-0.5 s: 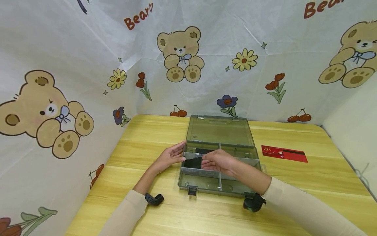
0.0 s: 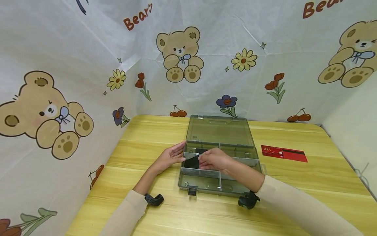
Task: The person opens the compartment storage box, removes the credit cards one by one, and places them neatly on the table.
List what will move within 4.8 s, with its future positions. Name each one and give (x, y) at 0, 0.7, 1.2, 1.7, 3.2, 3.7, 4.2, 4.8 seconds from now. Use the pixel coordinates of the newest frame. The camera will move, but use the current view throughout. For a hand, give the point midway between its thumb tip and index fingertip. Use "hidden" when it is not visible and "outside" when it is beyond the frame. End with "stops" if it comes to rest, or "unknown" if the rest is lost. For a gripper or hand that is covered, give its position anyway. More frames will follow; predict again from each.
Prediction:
plain black card: (192, 163) (191, 162) (191, 162) (194, 162) (215, 156) (229, 156) (242, 155) (259, 155)
right hand: (201, 159) (197, 159) (198, 159) (202, 157) (227, 153) (241, 153) (256, 154) (274, 156)

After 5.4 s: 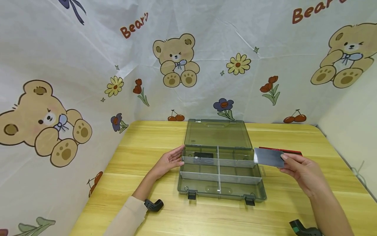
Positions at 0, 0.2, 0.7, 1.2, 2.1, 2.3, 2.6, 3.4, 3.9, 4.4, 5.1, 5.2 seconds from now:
plain black card: (269, 157) (274, 158) (279, 158) (280, 160) (277, 163) stops
right hand: (285, 158) (289, 158) (295, 158) (295, 160) (292, 163) stops

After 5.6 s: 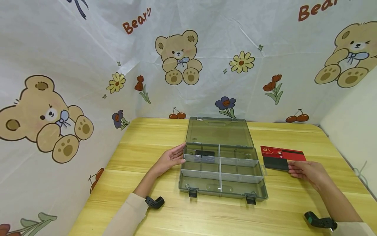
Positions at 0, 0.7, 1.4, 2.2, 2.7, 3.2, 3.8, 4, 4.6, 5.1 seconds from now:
right hand: (291, 163) (292, 163) (293, 163) (292, 163) (292, 162) (291, 164) (286, 170) (285, 171) stops

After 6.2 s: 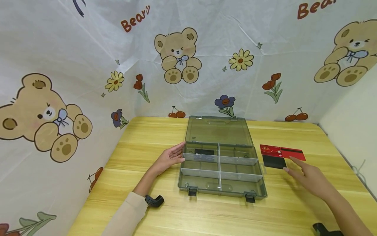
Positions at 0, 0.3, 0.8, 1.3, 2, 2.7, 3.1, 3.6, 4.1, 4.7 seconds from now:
right hand: (290, 164) (285, 155) (264, 148) (248, 141) (228, 138) (219, 139) (217, 140) (215, 139) (213, 139) (213, 142)

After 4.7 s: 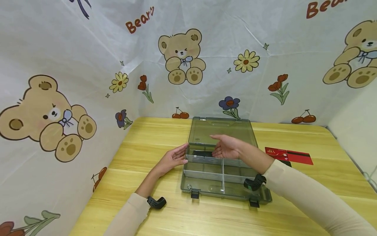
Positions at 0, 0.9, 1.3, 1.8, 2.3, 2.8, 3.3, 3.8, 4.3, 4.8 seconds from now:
black VIP card with chip: (203, 155) (198, 155) (198, 155) (198, 153) (198, 153) (196, 152) (195, 151) (195, 150) (197, 148) (201, 145)
right hand: (216, 144) (212, 145) (212, 145) (210, 146) (209, 148) (208, 147) (202, 147) (201, 147) (207, 144) (213, 143)

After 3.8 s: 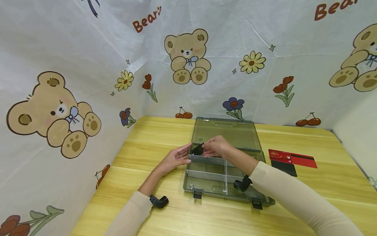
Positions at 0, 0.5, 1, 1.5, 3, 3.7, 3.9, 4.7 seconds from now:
black VIP card with chip: (198, 150) (200, 148) (205, 145) (212, 148) (252, 155) (274, 156) (279, 158) (303, 162)
right hand: (205, 147) (210, 145) (217, 143) (224, 146) (269, 155) (292, 158) (298, 159) (324, 165)

